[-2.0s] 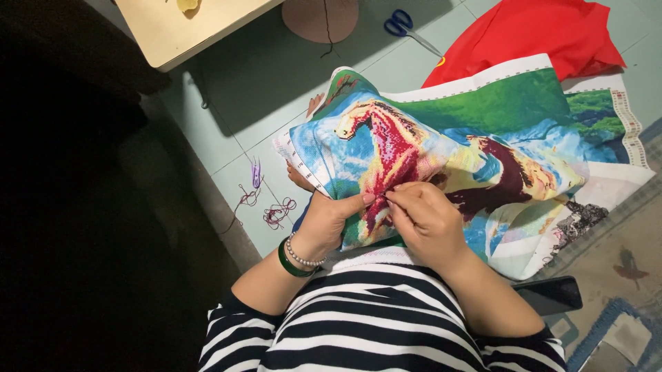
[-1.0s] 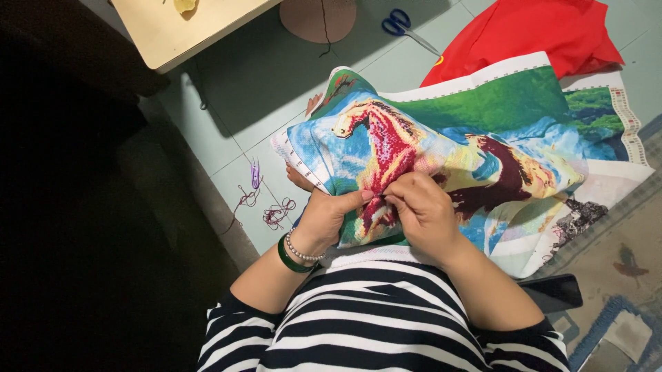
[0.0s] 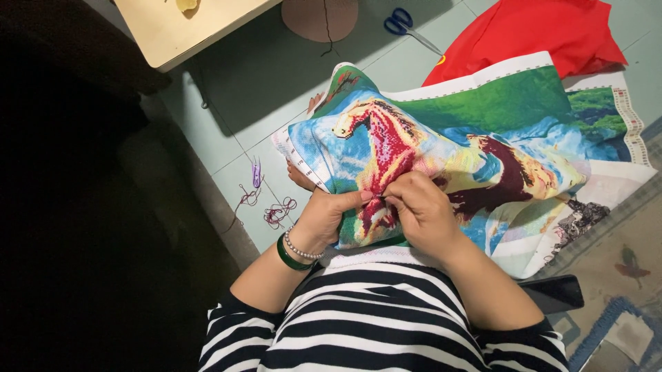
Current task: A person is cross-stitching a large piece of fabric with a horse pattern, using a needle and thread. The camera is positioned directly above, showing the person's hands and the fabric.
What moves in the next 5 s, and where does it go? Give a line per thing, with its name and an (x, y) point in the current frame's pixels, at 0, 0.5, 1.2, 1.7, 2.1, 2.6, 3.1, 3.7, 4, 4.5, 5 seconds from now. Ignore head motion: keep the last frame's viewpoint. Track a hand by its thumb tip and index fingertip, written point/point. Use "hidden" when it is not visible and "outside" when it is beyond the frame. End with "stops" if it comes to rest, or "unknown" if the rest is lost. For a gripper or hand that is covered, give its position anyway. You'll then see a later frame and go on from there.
left hand: (384, 193)/(370, 165) (385, 191)/(371, 167) (384, 193)/(371, 167) (381, 193)/(369, 166) (385, 199)/(373, 166) (382, 206)/(374, 171) (376, 208)/(373, 183) (382, 197)/(373, 171) stops
right hand: (386, 194)/(383, 196) (387, 197)/(382, 199) (386, 196)/(382, 198) (385, 192)/(382, 197) (388, 194)/(387, 188) (369, 204)/(367, 200) (350, 250)/(349, 250) (397, 208)/(393, 205) (396, 202)/(389, 200) stops

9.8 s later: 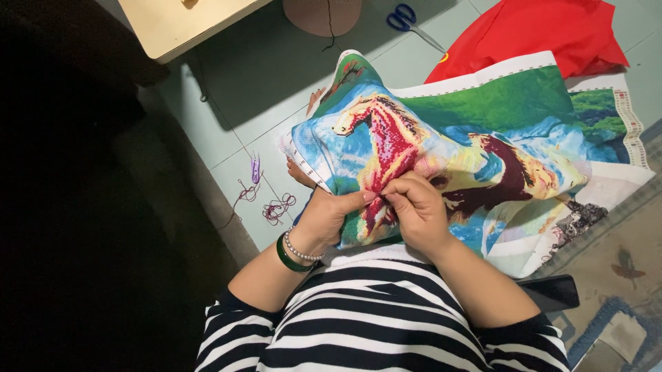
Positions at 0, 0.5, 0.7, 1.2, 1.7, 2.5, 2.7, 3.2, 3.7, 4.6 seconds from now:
horse-pattern cross-stitch fabric: (447, 160) (447, 161) (446, 161) (444, 162) (446, 163) (446, 163) (445, 163) (444, 163) (446, 162) (463, 142)
needle with dark red thread: (380, 194) (382, 196) (382, 195) (392, 191) (383, 197) (384, 193) (385, 193) (386, 193) (384, 195) (404, 154)
left hand: (386, 190)/(374, 164) (388, 190)/(378, 165) (390, 188)/(375, 174) (391, 194)/(372, 180) (390, 195)/(374, 168) (389, 193)/(377, 166) (387, 191)/(375, 165) (387, 193)/(373, 169) (391, 190)/(372, 178) (392, 186)/(377, 172)
right hand: (388, 189)/(383, 192) (389, 192)/(384, 194) (390, 192)/(386, 194) (405, 191)/(400, 187) (388, 196)/(388, 192) (395, 201)/(388, 194) (396, 201)/(389, 195) (396, 203)/(389, 196) (392, 199)/(388, 197) (414, 155)/(417, 154)

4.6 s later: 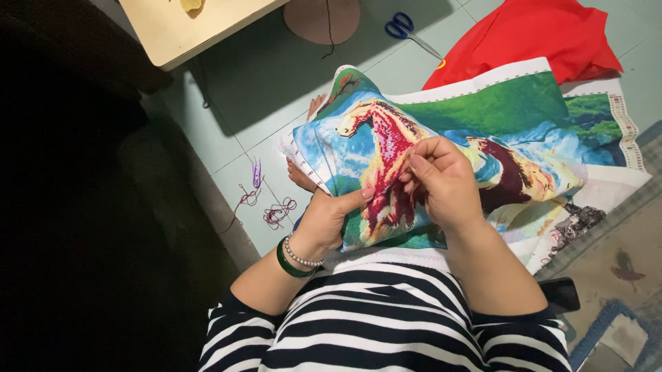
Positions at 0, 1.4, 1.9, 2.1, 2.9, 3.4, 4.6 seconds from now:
horse-pattern cross-stitch fabric: (460, 145) (444, 163) stops
needle with dark red thread: (403, 157) (384, 192) (383, 193) (384, 193) (382, 193) (379, 193) (383, 188)
left hand: (391, 188)/(377, 174) (386, 185)/(372, 170) (385, 184)/(372, 167) (387, 183)/(372, 168) (384, 183)/(368, 165) (385, 182)/(370, 166) (383, 201)/(370, 172)
right hand: (413, 158)/(416, 157) (394, 198)/(385, 197) (395, 199)/(387, 197) (397, 201)/(389, 197) (392, 194)/(385, 194) (391, 193)/(384, 193) (398, 196)/(385, 188)

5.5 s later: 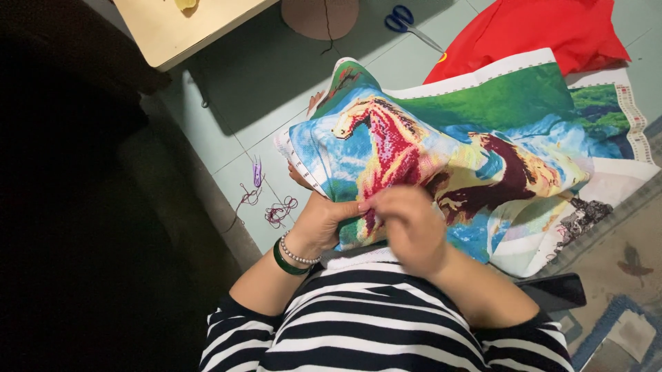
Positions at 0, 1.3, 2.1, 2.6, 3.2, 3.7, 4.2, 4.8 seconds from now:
horse-pattern cross-stitch fabric: (446, 159) (444, 158) (446, 158) (458, 162) (479, 167) (475, 162) (476, 164) (488, 158)
left hand: (374, 201)/(367, 173) (383, 199)/(369, 167) (381, 196)/(367, 169) (380, 173)/(391, 149) (420, 187)/(421, 147) (407, 191)/(420, 179) (377, 184)/(385, 200) (455, 169)/(457, 160)
right hand: (384, 210)/(375, 211) (398, 195)/(389, 191) (392, 203)/(387, 198) (359, 312)/(349, 307) (373, 236)/(369, 239) (425, 248)/(423, 253) (429, 205)/(426, 214) (443, 190)/(436, 201)

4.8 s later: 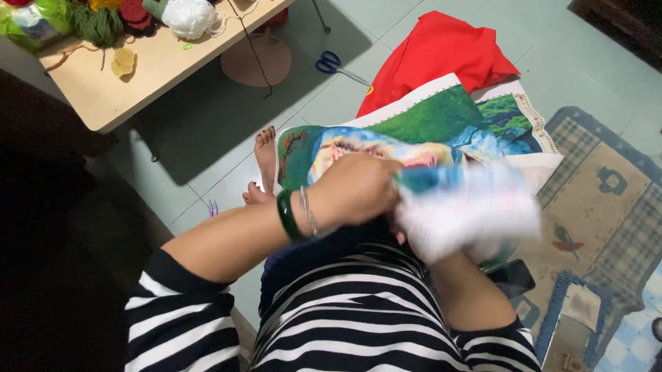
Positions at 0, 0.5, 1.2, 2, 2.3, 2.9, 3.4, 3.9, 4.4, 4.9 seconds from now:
horse-pattern cross-stitch fabric: (424, 176) (406, 151) (402, 149) (402, 154) (404, 152) stops
needle with dark red thread: hidden (402, 167) (411, 171) (394, 181) stops
left hand: (395, 190)/(396, 182) (399, 163)/(392, 156) (393, 154)/(386, 138) (404, 164)/(394, 144) (399, 162)/(389, 144) (395, 162)/(388, 143) (398, 165)/(389, 145) (397, 165)/(388, 145) (395, 170)/(384, 146) (391, 171)/(379, 146)
right hand: (396, 209)/(392, 221) (414, 164)/(411, 171) (420, 171)/(417, 170) (397, 182)/(403, 182) (396, 187)/(402, 186) (398, 183)/(400, 183) stops

